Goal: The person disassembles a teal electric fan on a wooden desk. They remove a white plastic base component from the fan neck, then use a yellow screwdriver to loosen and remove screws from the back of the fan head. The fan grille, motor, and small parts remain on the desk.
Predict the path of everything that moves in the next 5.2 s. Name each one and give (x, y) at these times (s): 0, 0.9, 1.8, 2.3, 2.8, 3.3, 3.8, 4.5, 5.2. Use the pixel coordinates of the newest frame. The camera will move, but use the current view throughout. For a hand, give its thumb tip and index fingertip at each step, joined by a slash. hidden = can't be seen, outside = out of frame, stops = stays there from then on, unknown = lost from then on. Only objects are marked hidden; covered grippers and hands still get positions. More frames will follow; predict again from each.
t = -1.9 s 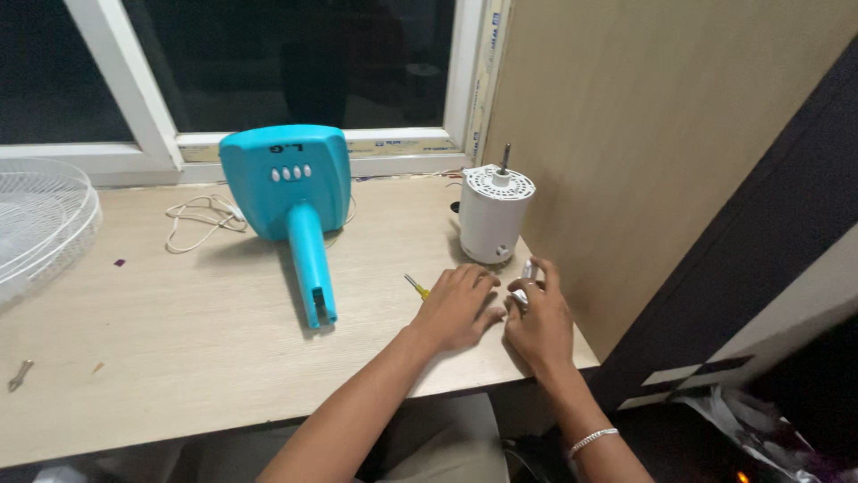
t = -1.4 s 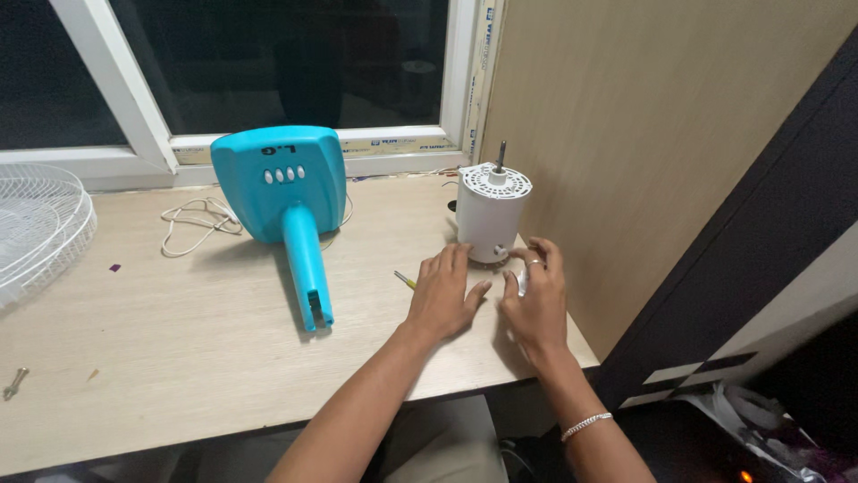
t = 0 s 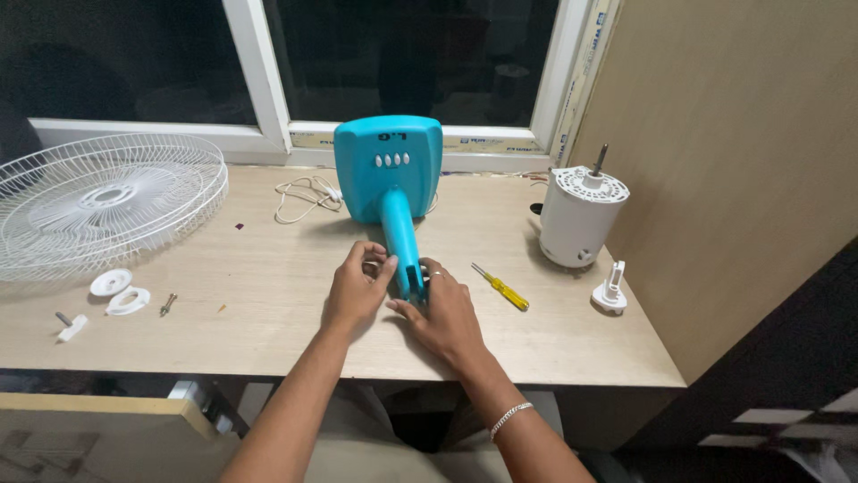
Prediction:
teal fan base with neck and black underside: (391, 188) (394, 193) (359, 206) (345, 211) (346, 212) (348, 214) (359, 215) (409, 210) (397, 218)
left hand: (397, 258)/(385, 255) (367, 255)/(345, 236) (316, 240)/(278, 221) (324, 241)/(294, 221) (324, 244)/(303, 233) (329, 244)/(299, 237) (347, 254)/(320, 247) (393, 314)/(387, 286) (344, 248)/(320, 228)
right hand: (389, 305)/(420, 263) (413, 301)/(444, 259) (421, 292)/(443, 258) (424, 289)/(442, 257) (428, 286)/(438, 264) (441, 283)/(457, 261) (431, 292)/(446, 265) (399, 318)/(387, 290) (422, 298)/(403, 283)

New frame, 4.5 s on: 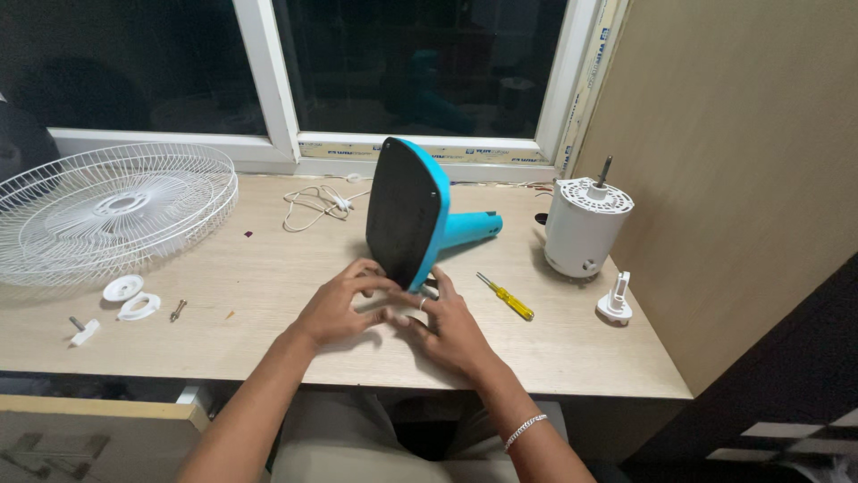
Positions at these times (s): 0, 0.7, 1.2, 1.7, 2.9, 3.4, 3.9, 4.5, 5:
teal fan base with neck and black underside: (414, 217) (402, 225) (399, 226) (404, 226) (427, 225) (439, 223) stops
yellow screwdriver: (505, 297) (505, 297) (505, 297) (505, 297) (507, 293) (460, 314) (449, 309) (440, 310) (438, 309)
left hand: (397, 320)/(391, 292) (349, 254)/(326, 234) (363, 271)/(343, 247) (368, 277)/(351, 259) (396, 273)/(384, 271) (409, 288)/(407, 272) (405, 295)/(406, 275) stops
right hand: (403, 324)/(391, 296) (426, 305)/(407, 289) (429, 311)/(414, 274) (430, 306)/(426, 265) (509, 298)/(512, 290) (458, 314)/(458, 317) (442, 300)/(443, 309) (441, 305)/(439, 318) (433, 312)/(437, 307)

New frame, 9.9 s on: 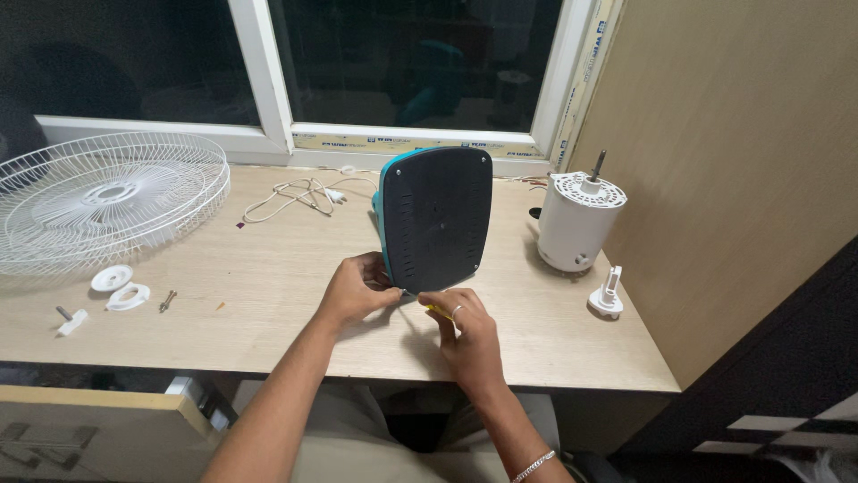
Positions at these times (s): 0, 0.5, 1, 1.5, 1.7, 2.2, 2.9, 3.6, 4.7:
yellow screwdriver: (434, 307) (436, 304) (432, 312) (457, 293) (459, 294) (468, 310) (449, 308) (438, 311) (434, 312)
left hand: (399, 295)/(399, 273) (400, 294)/(399, 273) (398, 293)/(399, 271) (403, 289)/(377, 246) (405, 300)/(400, 278) (410, 298)/(411, 289) stops
right hand: (430, 314)/(420, 293) (430, 309)/(437, 289) (430, 317)/(420, 299) (455, 296)/(474, 273) (470, 284)/(471, 283) (456, 294)/(470, 309) (437, 307)/(441, 300) (431, 315)/(439, 311) (421, 321)/(427, 312)

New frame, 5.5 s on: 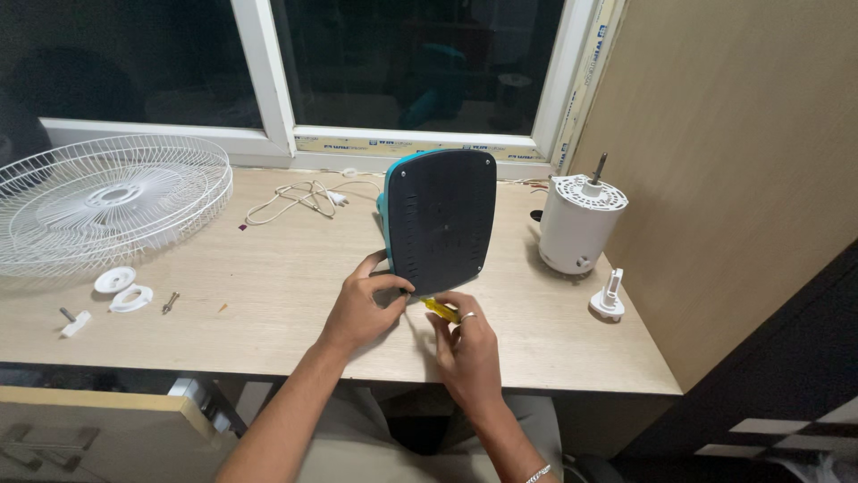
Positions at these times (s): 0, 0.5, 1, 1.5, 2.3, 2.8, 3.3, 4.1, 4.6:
yellow screwdriver: (436, 307) (437, 308) (438, 307) (437, 308) (437, 308) (439, 309) (448, 306) (462, 308) (457, 307)
left hand: (404, 301)/(412, 290) (406, 302)/(413, 292) (410, 303)/(413, 293) (410, 304)/(413, 293) (409, 304)/(413, 293) (409, 304)/(413, 294) (406, 302)/(410, 294) (394, 293)/(392, 289) (402, 292)/(394, 289)
right hand: (431, 317)/(439, 301) (437, 320)/(442, 302) (435, 315)/(445, 301) (430, 318)/(439, 307) (438, 319)/(441, 304) (439, 320)/(440, 306) (448, 315)/(456, 302) (468, 300)/(471, 303) (461, 304)/(469, 306)

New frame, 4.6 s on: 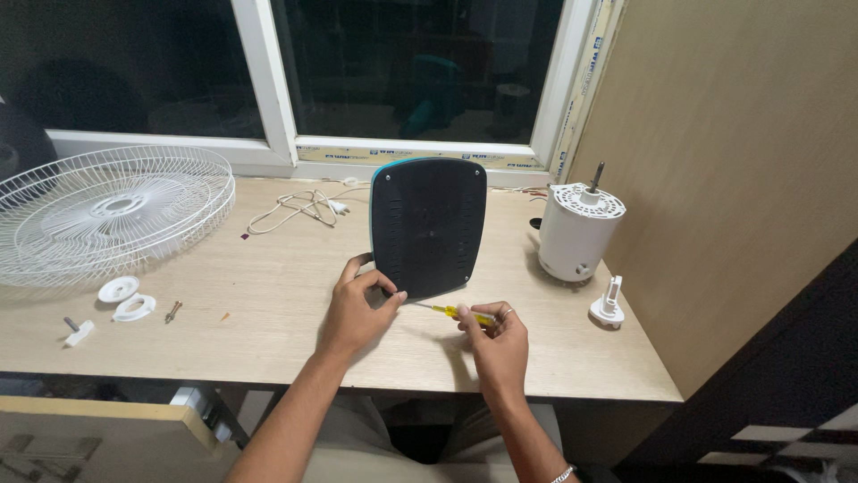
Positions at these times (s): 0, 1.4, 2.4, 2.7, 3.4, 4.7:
yellow screwdriver: (457, 313) (501, 321) (472, 332) (464, 332) (453, 322) (422, 328)
small silver screw: (401, 294) (373, 275) (369, 266) (388, 271) (407, 302) (198, 329)
left hand: (402, 298)/(394, 295) (376, 277)/(377, 272) (368, 267)/(370, 264) (388, 274)/(390, 271) (410, 307)/(406, 305) (200, 334)/(193, 324)
right hand: (461, 310)/(468, 312) (479, 298)/(466, 317) (450, 308)/(438, 315) (444, 311)/(432, 316) (431, 309)/(432, 319) (294, 346)/(283, 334)

